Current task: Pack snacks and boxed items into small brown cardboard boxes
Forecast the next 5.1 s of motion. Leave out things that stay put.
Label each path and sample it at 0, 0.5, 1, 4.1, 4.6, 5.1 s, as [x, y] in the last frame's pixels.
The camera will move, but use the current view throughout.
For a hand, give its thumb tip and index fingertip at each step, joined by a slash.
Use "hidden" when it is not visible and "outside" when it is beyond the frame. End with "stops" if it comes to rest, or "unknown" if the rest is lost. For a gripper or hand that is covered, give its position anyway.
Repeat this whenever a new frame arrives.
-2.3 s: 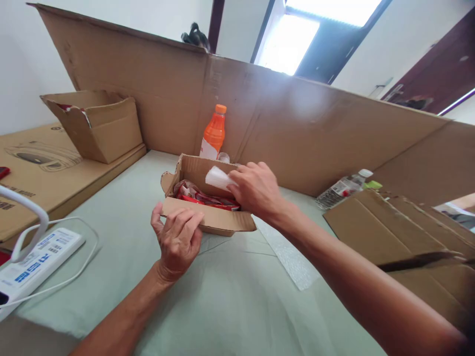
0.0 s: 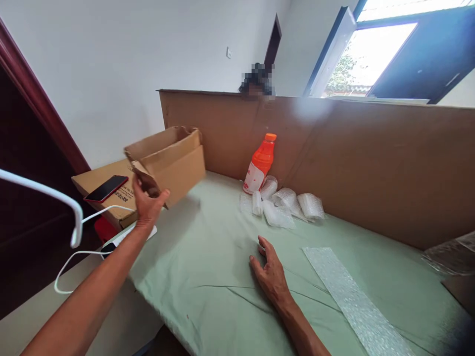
right hand: [252, 255]/[256, 236] [252, 257]/[253, 241] [252, 256]/[251, 242] [243, 265]/[241, 258] outside unknown

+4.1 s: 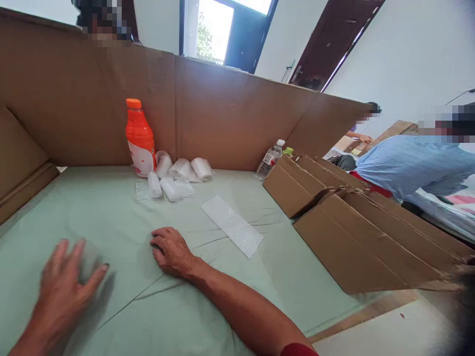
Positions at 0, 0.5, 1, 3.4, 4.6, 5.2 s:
brown cardboard box with white carton: [356, 247] [356, 247] [356, 247] [218, 216] [222, 209] [217, 208]
small bubble wrap roll: [152, 186] [152, 186] [152, 186] [152, 186] [142, 178] [130, 266]
right hand: [151, 252]/[146, 247] [217, 303]/[211, 296] [365, 240]/[373, 224] [246, 228]/[237, 221] [238, 222]/[233, 214] [236, 225]/[231, 222]

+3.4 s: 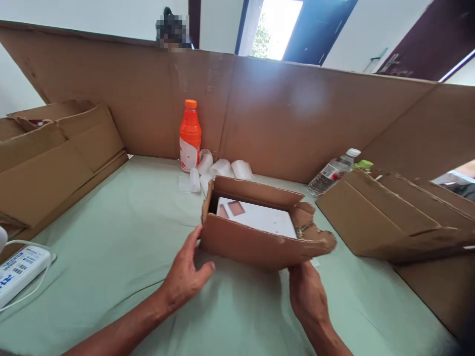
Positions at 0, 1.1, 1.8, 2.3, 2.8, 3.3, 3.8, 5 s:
brown cardboard box with white carton: [260, 227] [264, 221] [258, 219] [257, 219] [256, 219] [245, 207] stops
small bubble wrap roll: [193, 181] [187, 174] [166, 251] [158, 253] [153, 274] [153, 274] [152, 279] [147, 271]
left hand: [208, 260]/[202, 225] [179, 183]/[183, 177] [141, 267]/[160, 243] [136, 287]/[143, 279] [183, 269]/[187, 236] [178, 249]/[185, 222] [128, 324]/[156, 302] [135, 285]/[155, 265]
right hand: [293, 253]/[280, 240] [282, 242]/[276, 231] [278, 244]/[272, 240] [279, 245]/[272, 246] [279, 246]/[273, 247] [273, 234]/[265, 233] [251, 283]/[246, 274] [161, 330]/[149, 311]

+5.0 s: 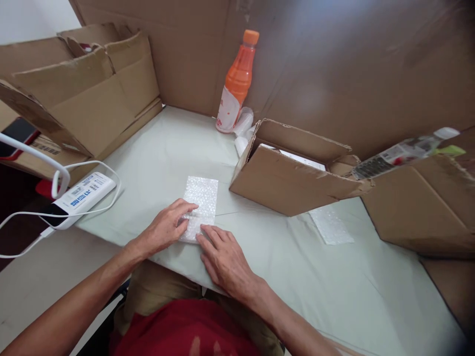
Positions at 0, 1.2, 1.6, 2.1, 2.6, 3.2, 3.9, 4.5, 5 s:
brown cardboard box with white carton: [293, 173] [293, 173] [293, 173] [293, 173] [293, 174] [278, 175] [271, 174] [300, 178] [300, 178]
small bubble wrap roll: [199, 210] [203, 227] [203, 222] [221, 234] [298, 203] [322, 249] [338, 234] [329, 296] [319, 288]
long bubble wrap strip: [331, 224] [331, 224] [331, 224] [331, 224] [331, 224] [331, 224] [331, 224] [323, 265] [316, 263]
left hand: [185, 219]/[200, 208] [189, 234]/[198, 222] [184, 227]/[176, 203] [209, 228]/[208, 202] [240, 186]/[237, 168] [242, 190]/[236, 179] [240, 194]/[234, 184] [295, 291]/[315, 265] [296, 264]/[301, 248]
right hand: [205, 253]/[196, 239] [215, 250]/[207, 239] [215, 234]/[206, 228] [232, 244]/[228, 229] [320, 216]/[309, 209] [343, 256]/[333, 251] [352, 243]/[336, 235] [328, 300]/[310, 281] [318, 312]/[316, 292]

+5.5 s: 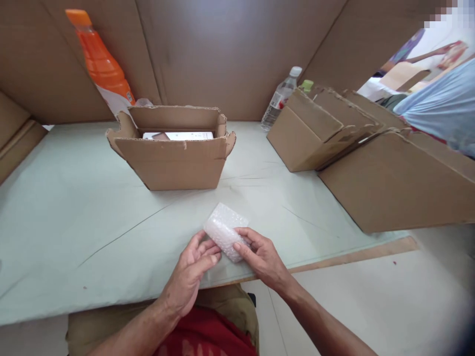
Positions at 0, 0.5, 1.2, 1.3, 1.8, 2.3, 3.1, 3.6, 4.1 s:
brown cardboard box with white carton: [177, 150] [177, 150] [177, 150] [177, 150] [177, 150] [177, 150] [186, 155] stops
long bubble wrap strip: [226, 231] [215, 252] [188, 234] [187, 233] [191, 228] [198, 238] [156, 119] [135, 124] [128, 119]
left hand: [217, 250]/[211, 229] [209, 255]/[210, 235] [185, 228]/[185, 219] [183, 228]/[183, 220] [189, 238]/[183, 214] [190, 251]/[197, 228] [157, 191]/[143, 167] stops
right hand: [234, 243]/[228, 233] [228, 237]/[227, 224] [199, 239]/[206, 243] [198, 240]/[205, 248] [197, 238]/[206, 240] [201, 239]/[202, 229] [165, 112]/[143, 101] [143, 111]/[129, 118] [135, 112]/[120, 111]

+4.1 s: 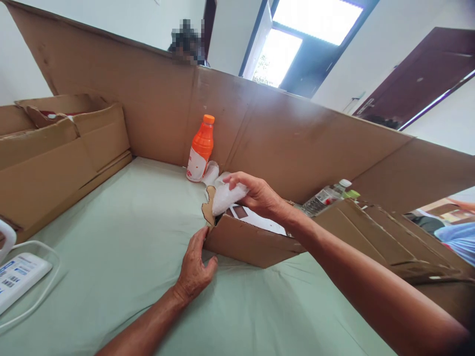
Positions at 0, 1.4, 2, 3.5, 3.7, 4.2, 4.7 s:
brown cardboard box with white carton: [251, 232] [251, 231] [252, 229] [195, 232] [167, 207] [142, 167] [128, 148]
long bubble wrap strip: [226, 195] [225, 204] [221, 212] [153, 221] [132, 209] hidden hidden
left hand: [211, 256]/[208, 228] [208, 251]/[207, 227] [207, 252]/[211, 229] [165, 281]/[147, 249] [152, 261]/[134, 235] [142, 209]/[135, 196] [138, 208]/[133, 197]
right hand: [237, 194]/[230, 192] [231, 201]/[219, 205] [225, 209]/[219, 213] [221, 233]/[220, 222] [191, 219]/[197, 202] [140, 206]/[162, 186] [130, 179]/[145, 168]

